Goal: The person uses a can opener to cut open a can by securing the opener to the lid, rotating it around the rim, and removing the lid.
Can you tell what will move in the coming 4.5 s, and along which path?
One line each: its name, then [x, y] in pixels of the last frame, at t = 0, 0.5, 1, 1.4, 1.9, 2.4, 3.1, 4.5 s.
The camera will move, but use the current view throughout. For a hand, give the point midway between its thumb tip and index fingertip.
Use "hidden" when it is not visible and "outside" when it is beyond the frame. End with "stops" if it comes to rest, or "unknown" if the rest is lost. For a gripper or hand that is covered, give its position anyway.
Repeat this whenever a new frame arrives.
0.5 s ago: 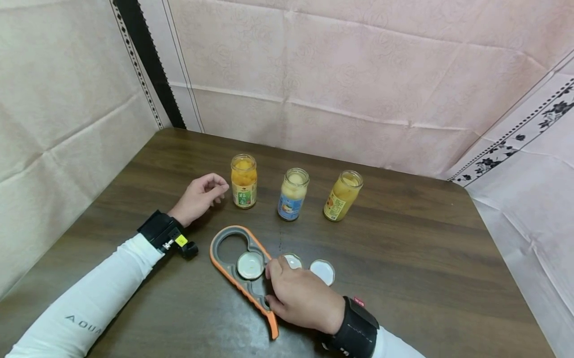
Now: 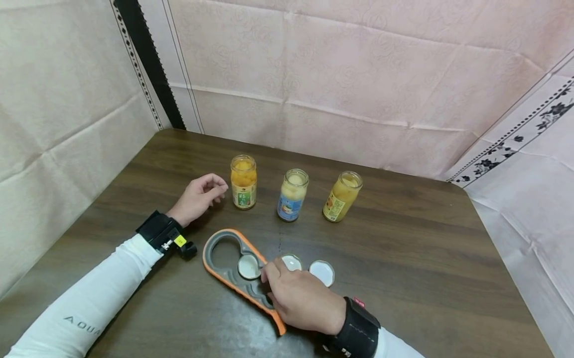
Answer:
orange and gray jar opener: [243, 274] [268, 253] [307, 233] [340, 238] [375, 247] [390, 247] [391, 242] hidden
left hand: [224, 186] [213, 169] [212, 168] [216, 173] [217, 175] [219, 178] [220, 181] unknown
right hand: [266, 285] [290, 278] [335, 249] [360, 250] [389, 257] [402, 255] [403, 251] unknown

